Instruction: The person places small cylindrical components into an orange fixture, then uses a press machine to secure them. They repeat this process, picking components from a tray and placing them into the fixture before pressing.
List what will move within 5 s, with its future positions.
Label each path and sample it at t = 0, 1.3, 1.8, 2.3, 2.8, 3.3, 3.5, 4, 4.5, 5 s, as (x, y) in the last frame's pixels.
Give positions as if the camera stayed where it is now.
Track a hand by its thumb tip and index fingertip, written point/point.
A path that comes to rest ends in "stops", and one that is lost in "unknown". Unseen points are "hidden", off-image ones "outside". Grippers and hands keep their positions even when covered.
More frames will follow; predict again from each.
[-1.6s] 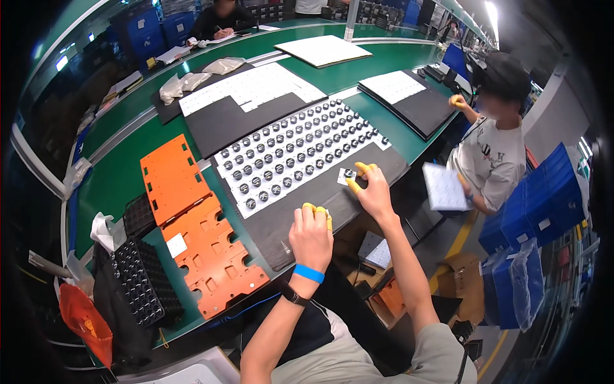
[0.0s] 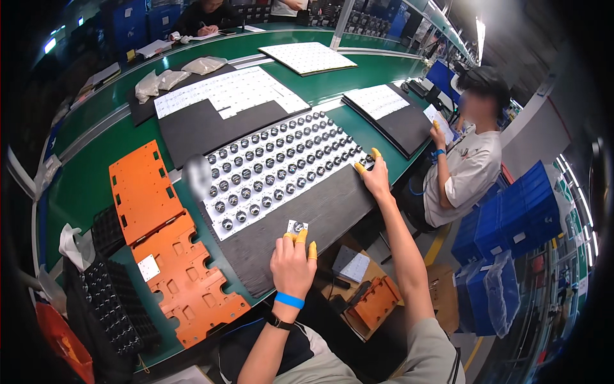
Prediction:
white square plate with black lens: (297, 228) (344, 191) (345, 189) (350, 182) (354, 172) stops
white square plate with black lens: (149, 268) (149, 268) (149, 268) (149, 268) (149, 268) (149, 268) (149, 268) (149, 268) (149, 268) (232, 236)
right hand: (355, 165)/(376, 148) (344, 192)/(347, 179) (349, 189)/(351, 178) (351, 183)/(358, 175) (354, 174)/(358, 164) (354, 173)/(377, 152) (354, 173)/(380, 155) (354, 171)/(379, 154) (260, 209)/(259, 191) (150, 273)/(158, 268)

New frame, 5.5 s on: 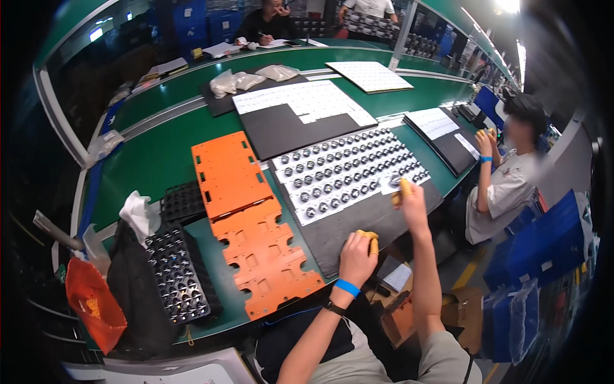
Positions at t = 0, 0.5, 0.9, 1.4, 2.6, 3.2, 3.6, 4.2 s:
white square plate with black lens: (396, 199) (408, 203) (411, 189) (410, 187) stops
bunch of white square plates: hidden hidden hidden hidden (307, 111) (309, 118) (273, 129) (266, 132)
white square plate: hidden hidden hidden hidden hidden (321, 121) (302, 129) (302, 129)
left hand: (375, 242)/(375, 238) (375, 246)/(374, 241) (374, 246)/(374, 242) (374, 246)/(374, 242) (383, 271)/(381, 259) (383, 258)/(381, 257) (387, 255)/(383, 247) (389, 262)/(385, 251)
right hand: (396, 186)/(390, 197) (411, 200)/(419, 201) (409, 191)/(416, 185) (409, 187)/(416, 182) (291, 115)/(300, 101) (295, 123)/(297, 114) (264, 141)/(265, 129) (254, 141)/(258, 137)

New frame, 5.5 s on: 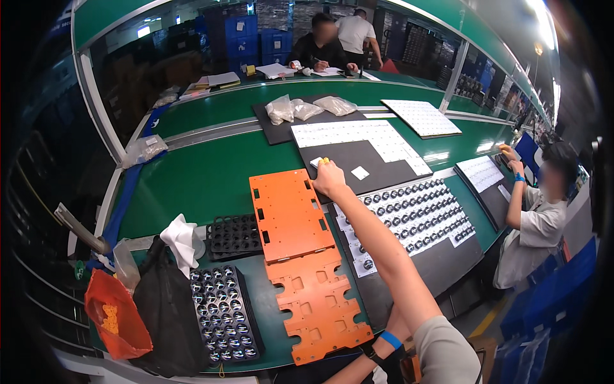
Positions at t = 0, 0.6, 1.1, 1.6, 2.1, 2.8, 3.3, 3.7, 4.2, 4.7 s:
bunch of white square plates: (318, 163) (310, 164) (334, 147) (324, 212) (293, 272) (303, 274) (310, 280) (313, 280) (317, 278) (320, 278)
white square plate: (360, 173) (360, 173) (360, 173) (360, 173) (360, 173) (360, 173) (360, 173) (358, 172) (360, 169) (350, 165)
white square plate: hidden hidden (331, 190) (331, 190) (331, 190) (321, 187) (333, 170) hidden hidden hidden
left hand: (428, 312)/(422, 300) (421, 309)/(423, 298) (429, 309)/(425, 298) (342, 272)/(317, 249) (278, 256)/(289, 247) (289, 254)/(300, 259) (300, 260)/(310, 263) (301, 260)/(313, 263) (305, 260)/(318, 259) (306, 258)/(320, 258)
right hand: (308, 176)/(322, 169) (314, 171)/(316, 171) (338, 154)/(337, 151) (341, 223)/(329, 210) (318, 278)/(310, 267) (322, 187)/(323, 181) (339, 175)/(338, 174) (360, 176)/(360, 172) (359, 172)/(364, 163) (350, 171)/(349, 153)

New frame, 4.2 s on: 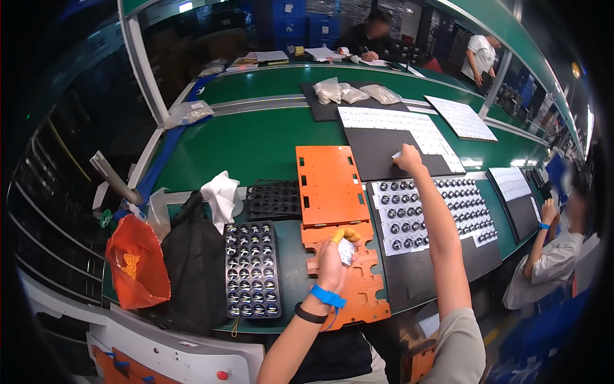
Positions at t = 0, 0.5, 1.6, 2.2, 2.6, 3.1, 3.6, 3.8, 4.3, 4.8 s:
bunch of white square plates: (345, 251) (348, 251) (323, 291) (324, 294) (329, 292) (326, 313) (325, 312) (329, 315) (324, 298) (319, 309)
white square plate: hidden hidden hidden hidden hidden (329, 293) (328, 294) (331, 295) (327, 274) (332, 288)
small black cylindrical lens: hidden hidden (243, 243) (293, 254) (334, 261) (339, 290) (333, 292) (334, 294) (330, 271) (334, 283)
left hand: (336, 232)/(349, 232) (338, 230)/(351, 232) (309, 272)/(322, 267) (310, 275)/(325, 271) (316, 282)/(333, 271) (310, 285)/(336, 281) (314, 289)/(333, 272) (319, 288)/(334, 272) (320, 270)/(332, 258) (320, 283)/(330, 266)
right hand: (395, 159)/(401, 152) (388, 155)/(388, 139) (233, 251)/(251, 239) (248, 255)/(261, 241) (337, 270)/(338, 260) (344, 297)/(340, 282) (340, 298)/(338, 287) (339, 301)/(339, 290) (334, 278)/(332, 271) (340, 291)/(338, 276)

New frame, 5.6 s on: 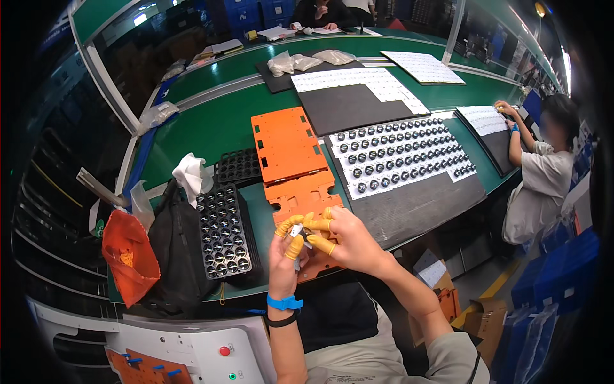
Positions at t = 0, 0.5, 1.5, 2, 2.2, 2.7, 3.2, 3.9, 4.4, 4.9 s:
bunch of white square plates: (298, 261) hidden hidden (279, 255) (273, 260) (276, 265) (279, 270) (299, 308) (266, 326) (242, 330)
white square plate: (300, 234) (309, 225) (329, 190) stops
white square plate: hidden hidden hidden hidden hidden hidden hidden (330, 292) (258, 311) (248, 310)
small black cylindrical lens: (306, 233) (315, 224) hidden hidden hidden hidden hidden hidden hidden hidden
left hand: (297, 234)/(298, 217) (315, 226)/(308, 213) (309, 220)/(311, 205) (252, 232)/(280, 232) (239, 236)/(275, 240) (242, 247)/(278, 248) (241, 251)/(276, 253) (303, 297)/(313, 272) (248, 310)/(264, 291) (235, 320)/(240, 294)
right hand: (315, 238)/(309, 226) (321, 237)/(328, 227) (329, 190)/(348, 196) (428, 254)/(411, 258) (404, 261)/(404, 260) (405, 257)/(407, 257) (408, 269)/(409, 267) (335, 297)/(330, 290) (267, 328)/(252, 310) (206, 207)/(222, 194)

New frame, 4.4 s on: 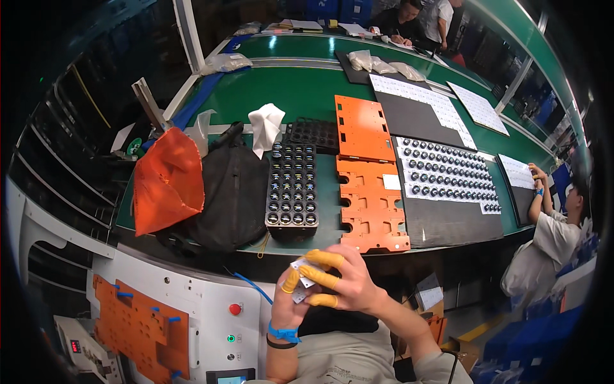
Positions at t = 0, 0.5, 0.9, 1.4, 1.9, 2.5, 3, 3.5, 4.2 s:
bunch of white square plates: (300, 291) (276, 288) (275, 281) (299, 279) (315, 271) (318, 272) (320, 272) (338, 271) (345, 275)
white square plate: (304, 272) (291, 269) (294, 262) (318, 262) (337, 257) (341, 260) (342, 262) (354, 246) (390, 206)
small black cylindrical lens: hidden hidden (291, 156) (330, 256) (341, 252) (346, 257) (346, 258) (357, 246) hidden
left hand: (291, 269)/(308, 255) (276, 275)/(284, 251) (286, 273)/(284, 244) (331, 278)/(305, 241) (346, 267)/(327, 237) (350, 271)/(333, 239) (350, 270)/(339, 242) (357, 258)/(349, 233) (368, 265)/(364, 247)
right hand: (312, 290)/(309, 265) (275, 157)/(293, 151) (283, 162)/(295, 160) (336, 266)/(327, 245) (345, 262)/(342, 240) (349, 267)/(346, 246) (350, 268)/(348, 250) (359, 255)/(359, 238) (393, 206)/(399, 218)

